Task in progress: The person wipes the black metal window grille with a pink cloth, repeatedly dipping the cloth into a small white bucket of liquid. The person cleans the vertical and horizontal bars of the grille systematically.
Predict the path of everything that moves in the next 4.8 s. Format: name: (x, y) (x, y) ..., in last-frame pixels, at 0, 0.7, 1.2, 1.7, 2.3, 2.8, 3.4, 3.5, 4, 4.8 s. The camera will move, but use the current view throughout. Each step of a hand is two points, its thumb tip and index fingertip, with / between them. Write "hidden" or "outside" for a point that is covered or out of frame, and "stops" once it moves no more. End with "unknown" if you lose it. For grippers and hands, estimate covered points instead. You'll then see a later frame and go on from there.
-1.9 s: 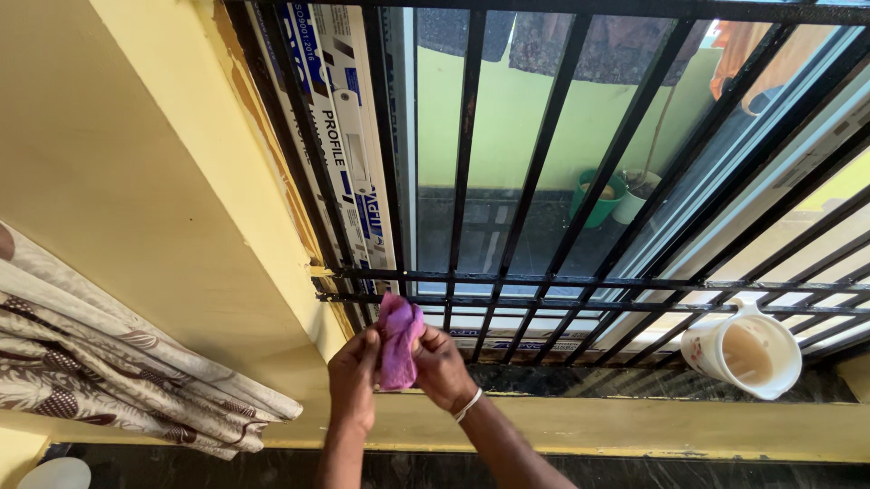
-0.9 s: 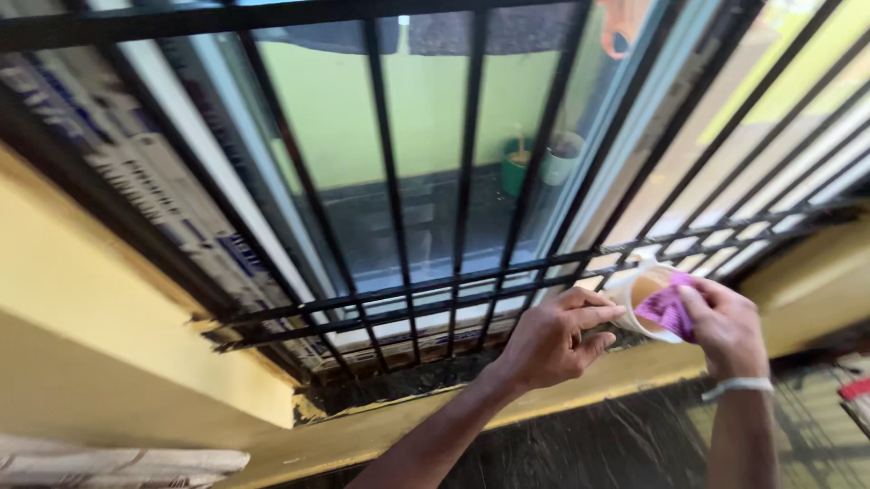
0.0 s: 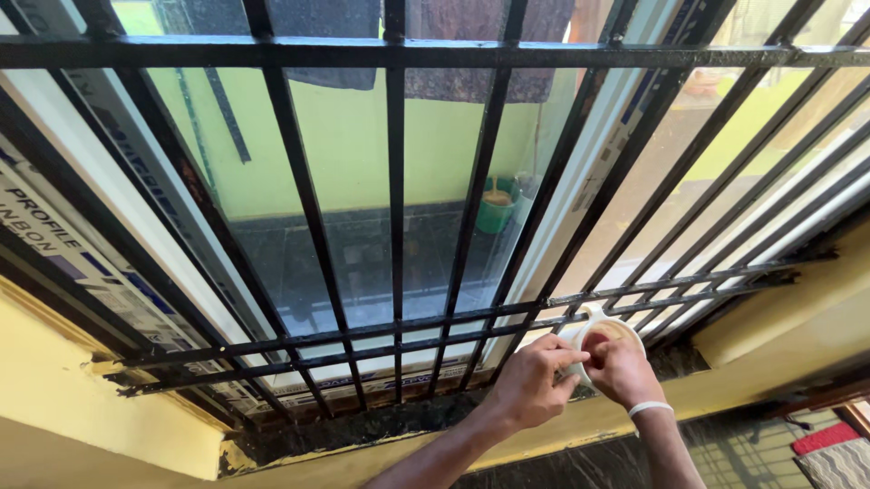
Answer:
pink cloth: (595, 346) (606, 347) (615, 347) (627, 340) (626, 348) (629, 350) (625, 351) (632, 344) stops
left hand: (577, 382)/(587, 357) (579, 366)/(589, 351) (598, 346)/(606, 334) (631, 325)/(620, 332) (636, 347)/(634, 338) (617, 348)/(614, 341) (620, 347)/(623, 340) (631, 348)/(632, 338) (640, 351)/(649, 339) (620, 343)/(627, 345)
right hand: (585, 362)/(591, 359) (583, 364)/(590, 366) (613, 352)/(625, 323) (632, 348)/(625, 332) (620, 355)/(623, 324) (630, 354)/(624, 337) (620, 354)/(620, 333) (630, 356)/(631, 322) (636, 353)/(630, 343) (643, 349)/(640, 334)

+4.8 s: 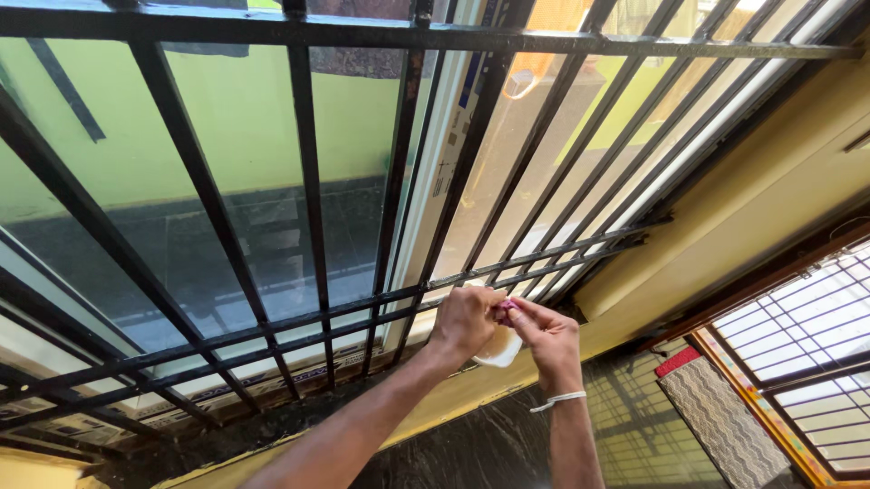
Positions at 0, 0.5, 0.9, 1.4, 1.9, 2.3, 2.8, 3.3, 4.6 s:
pink cloth: (506, 308) (520, 308) (529, 307) (531, 278) (415, 331) (186, 403) (14, 462) (52, 432) outside
left hand: (493, 311)/(499, 311) (498, 307)/(503, 296) (527, 306)/(510, 277) (520, 300)/(509, 288) (403, 339)/(403, 322) (138, 421)/(109, 419) outside outside outside
right hand: (513, 313)/(511, 299) (544, 297)/(539, 293) (553, 277)/(548, 276) (547, 270)/(541, 265) (455, 316)/(452, 307) (227, 373)/(229, 383) outside/(4, 479) (36, 480)/(29, 448) outside

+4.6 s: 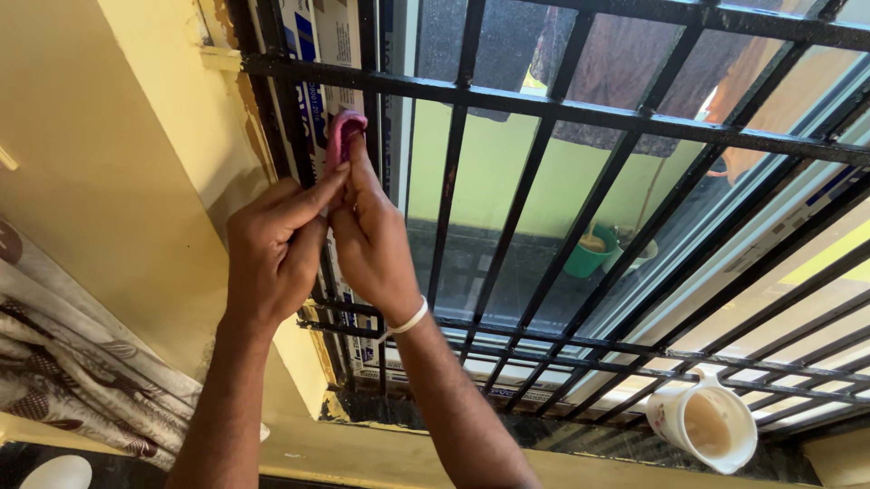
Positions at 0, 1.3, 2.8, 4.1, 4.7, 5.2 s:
pink cloth: (345, 140) (341, 126) (345, 117) (348, 169) (336, 67) (352, 95)
left hand: (316, 207)/(340, 166) (257, 192)/(269, 149) (289, 166)/(293, 104) (284, 211)/(274, 156) (216, 222)/(223, 169) (228, 210)/(243, 178)
right hand: (342, 201)/(359, 132) (324, 188)/(319, 120) (311, 185)/(336, 98) (298, 208)/(312, 140) (237, 122)/(294, 48) (252, 149)/(308, 87)

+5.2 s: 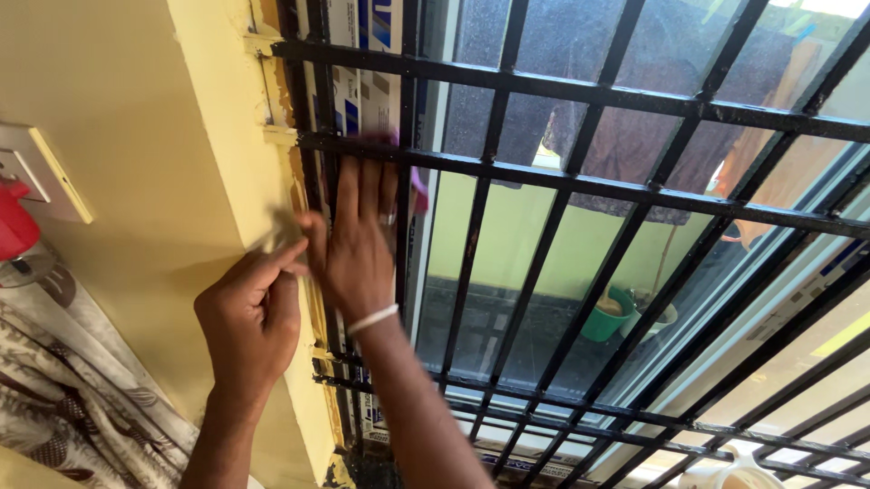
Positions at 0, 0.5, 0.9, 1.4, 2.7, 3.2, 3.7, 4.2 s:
pink cloth: (394, 170) (383, 203) (383, 185) (380, 197) (380, 272) (389, 248) (387, 298) (387, 316)
left hand: (283, 267)/(299, 239) (279, 264)/(303, 246) (276, 263)/(289, 246) (286, 263)/(301, 250) (300, 324)/(304, 302) (289, 331)/(289, 304) (332, 332)/(337, 313) (339, 331)/(333, 325)
right hand: (308, 214)/(356, 162) (308, 246)/(348, 190) (301, 226)/(348, 176) (311, 243)/(352, 189) (309, 314)/(356, 264) (312, 290)/(360, 237) (339, 331)/(366, 289) (327, 371)/(367, 313)

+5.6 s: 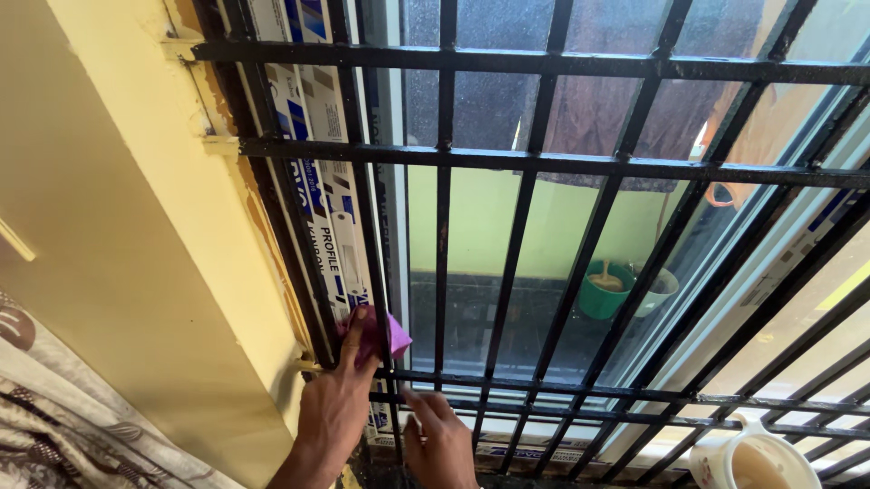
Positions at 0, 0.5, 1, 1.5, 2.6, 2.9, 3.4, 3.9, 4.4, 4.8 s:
pink cloth: (382, 334) (378, 346) (386, 349) (378, 356) (363, 364) (371, 367) (394, 391) (420, 225) (417, 265) (416, 247)
left hand: (346, 384)/(378, 339) (354, 379)/(375, 344) (337, 390)/(357, 355) (312, 412)/(321, 402) (326, 405)/(332, 382) (331, 416)/(336, 390) (355, 399)/(358, 378) (346, 397)/(343, 379) (348, 393)/(344, 373) (342, 388)/(342, 373)
right hand: (416, 428)/(406, 399) (356, 442)/(376, 392) (338, 399)/(372, 351) (336, 402)/(372, 357) (350, 394)/(355, 376) (356, 386)/(362, 368) (387, 385)/(385, 374) (353, 259)/(400, 222) (390, 287)/(403, 260) (381, 289)/(401, 228)

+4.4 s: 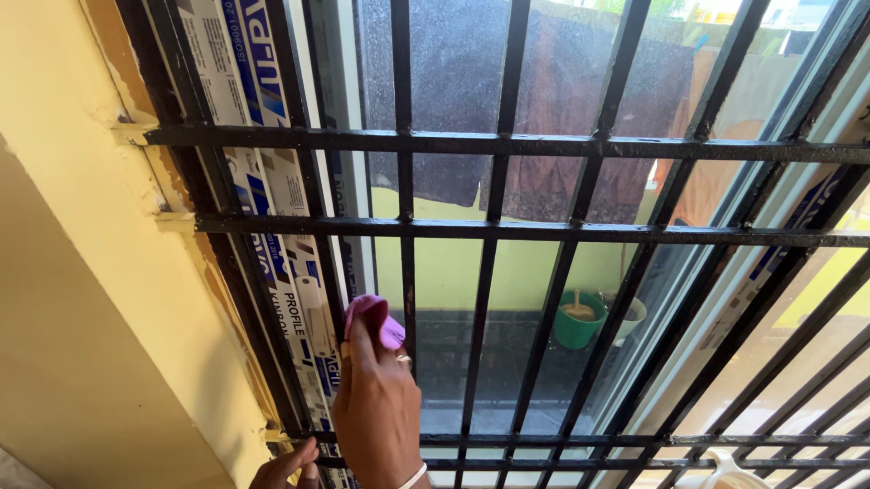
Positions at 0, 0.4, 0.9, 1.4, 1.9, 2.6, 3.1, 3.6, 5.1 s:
pink cloth: (375, 322) (371, 306) (358, 196) (331, 195) (321, 181) (286, 184) (301, 191) (288, 194) (287, 192)
left hand: (311, 458)/(305, 435) (304, 453)/(303, 436) (310, 449)/(311, 431) (305, 332)/(315, 259) (323, 277)/(294, 234) (313, 257)/(286, 250) (316, 259)/(288, 234) (310, 262)/(303, 261) (303, 260)/(298, 239)
right hand: (346, 348)/(361, 317) (333, 356)/(357, 285) (328, 259)/(315, 190) (339, 241)/(312, 177) (349, 254)/(328, 180) (341, 233)/(316, 164) (314, 263)/(329, 220) (336, 257)/(328, 237) (346, 310)/(337, 219)

